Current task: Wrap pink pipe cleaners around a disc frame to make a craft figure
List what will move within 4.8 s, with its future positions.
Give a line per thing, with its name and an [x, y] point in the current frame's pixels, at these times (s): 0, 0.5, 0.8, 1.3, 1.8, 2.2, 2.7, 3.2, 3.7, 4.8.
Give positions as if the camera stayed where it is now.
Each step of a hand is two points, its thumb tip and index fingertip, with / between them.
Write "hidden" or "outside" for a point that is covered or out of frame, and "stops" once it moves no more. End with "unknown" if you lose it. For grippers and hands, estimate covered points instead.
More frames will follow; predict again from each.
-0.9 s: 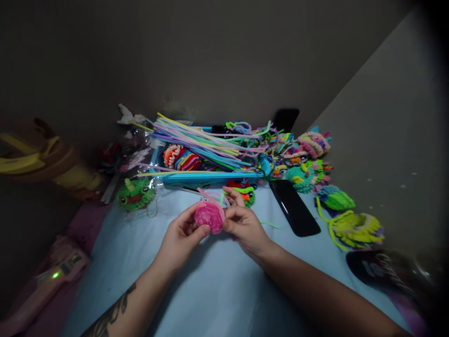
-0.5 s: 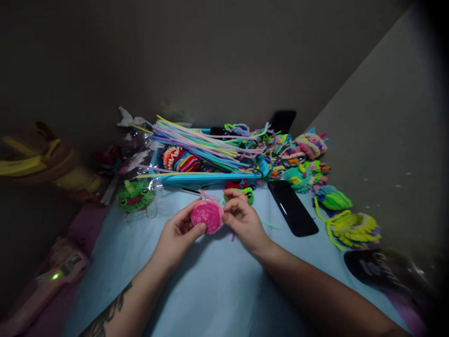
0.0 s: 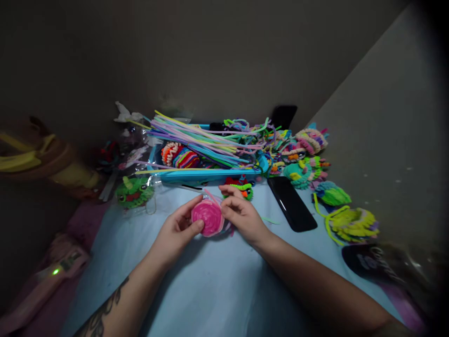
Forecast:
pink pipe cleaner disc craft: [208, 217] [209, 207] [204, 212] [202, 214] stops
left hand: [207, 221]/[203, 198] [208, 219]/[198, 198] [214, 228]/[194, 198] [212, 223]/[191, 197] [214, 225]/[204, 201] [211, 221]/[204, 200] [207, 219]/[197, 197] [205, 217]/[200, 203] [204, 219]/[201, 206] [209, 222]/[200, 200]
right hand: [220, 208]/[220, 213] [225, 205]/[224, 212] [220, 215]/[220, 221] [220, 217]/[218, 212] [226, 209]/[214, 205] [227, 220]/[214, 216] [220, 214]/[217, 214] [220, 220]/[215, 213] [220, 224]/[214, 227] [210, 229]/[211, 208]

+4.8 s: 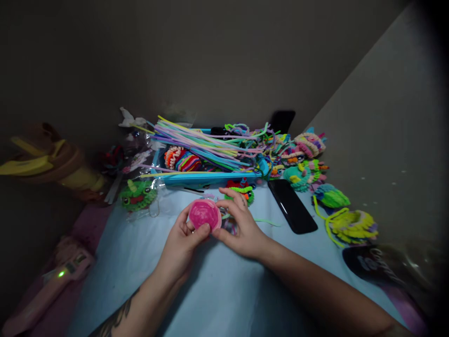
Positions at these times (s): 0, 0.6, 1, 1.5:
right hand: [213, 230]/[214, 209] [216, 220]/[218, 227] [210, 244]/[206, 220] [221, 221]/[214, 213]

